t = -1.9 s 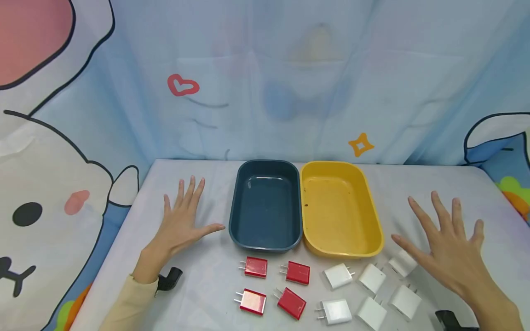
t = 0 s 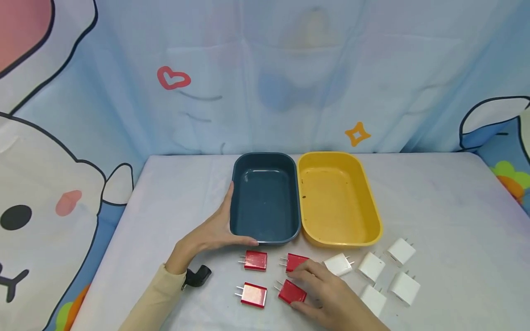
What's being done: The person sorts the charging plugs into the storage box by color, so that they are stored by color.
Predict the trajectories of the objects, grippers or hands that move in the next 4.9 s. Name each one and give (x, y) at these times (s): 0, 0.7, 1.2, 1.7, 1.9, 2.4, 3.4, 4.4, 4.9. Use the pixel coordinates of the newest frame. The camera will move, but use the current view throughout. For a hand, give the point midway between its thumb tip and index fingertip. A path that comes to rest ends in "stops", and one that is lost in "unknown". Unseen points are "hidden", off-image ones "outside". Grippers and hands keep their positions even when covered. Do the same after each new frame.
red charging plug: (292, 293) (292, 293) (291, 298) (289, 231) (264, 222) (249, 220) stops
right hand: (301, 288) (300, 294) (298, 297) (297, 233) (276, 224) (261, 220) (262, 216) (263, 296) (264, 294)

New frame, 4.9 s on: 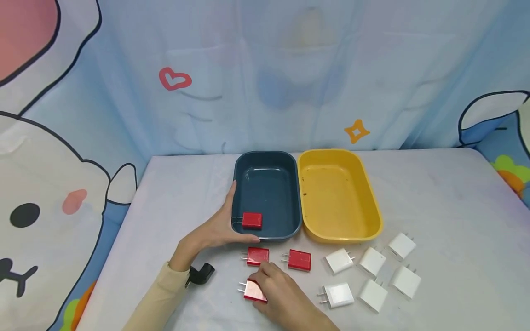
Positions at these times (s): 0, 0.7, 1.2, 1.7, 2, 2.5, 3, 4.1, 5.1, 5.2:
red charging plug: (255, 291) (269, 253) (253, 192) (252, 199) (252, 200) stops
red charging plug: (300, 260) (300, 260) (300, 260) (300, 260) (300, 260) (300, 260) (300, 260) (298, 260) (287, 215) (281, 211)
right hand: (267, 289) (276, 253) (264, 194) (265, 199) (265, 200) (265, 199) (276, 200) (305, 259) (293, 217) (289, 211)

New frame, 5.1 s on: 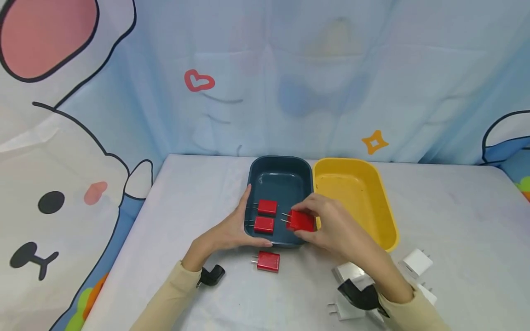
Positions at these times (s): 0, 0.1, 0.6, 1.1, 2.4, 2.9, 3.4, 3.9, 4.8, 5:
red charging plug: (301, 221) (295, 216) (288, 222) (286, 224) (292, 226) stops
red charging plug: (268, 261) (268, 261) (268, 261) (268, 261) (267, 261) (262, 271) (285, 260) (302, 197) (288, 206) (288, 206)
right hand: (306, 223) (302, 217) (300, 222) (299, 223) (284, 263) (276, 269) (296, 260) (313, 199) (303, 207) (304, 209)

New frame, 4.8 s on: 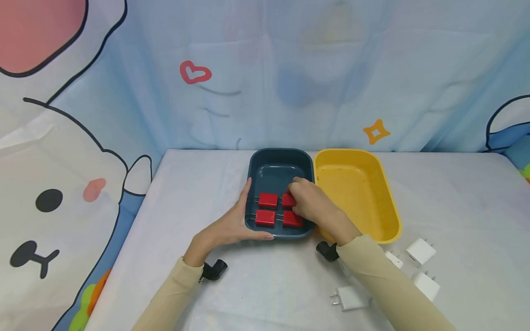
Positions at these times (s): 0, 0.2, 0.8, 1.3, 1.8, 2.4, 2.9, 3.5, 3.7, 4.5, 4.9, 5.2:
white charging plug: (353, 298) (353, 298) (353, 298) (353, 298) (349, 300) (352, 297) (352, 217) (336, 219) stops
right hand: (305, 200) (305, 202) (309, 202) (335, 277) (354, 303) (355, 299) (356, 219) (342, 219) (342, 219) (380, 275) (392, 313) (389, 314)

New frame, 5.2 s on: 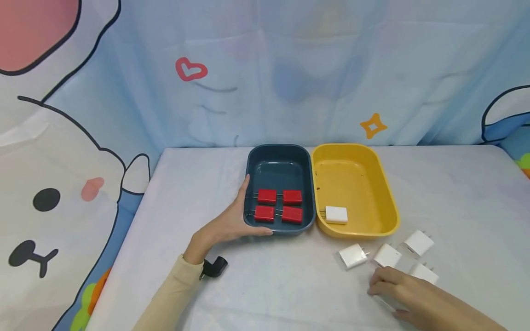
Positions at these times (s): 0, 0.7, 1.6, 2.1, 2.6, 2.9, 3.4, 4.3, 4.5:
white charging plug: (387, 298) (387, 299) (371, 201) (359, 214) stops
right hand: (388, 306) (393, 303) (378, 206) (364, 217) (367, 213) (375, 224) (361, 263) (357, 261) (356, 262)

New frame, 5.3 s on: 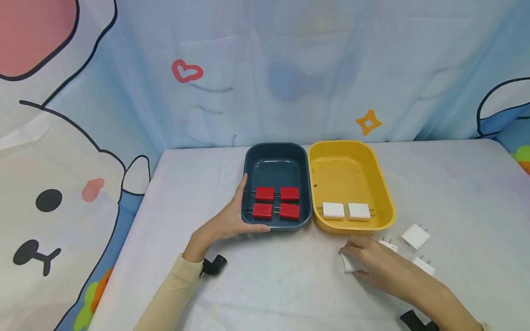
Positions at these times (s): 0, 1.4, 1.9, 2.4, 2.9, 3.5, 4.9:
white charging plug: (351, 262) (354, 189) (354, 193) (358, 195) stops
white charging plug: (423, 266) (423, 266) (423, 266) (423, 266) (423, 266) (416, 278) (390, 187)
right hand: (358, 263) (359, 192) (359, 196) (371, 196) (403, 245) (421, 282) (395, 193)

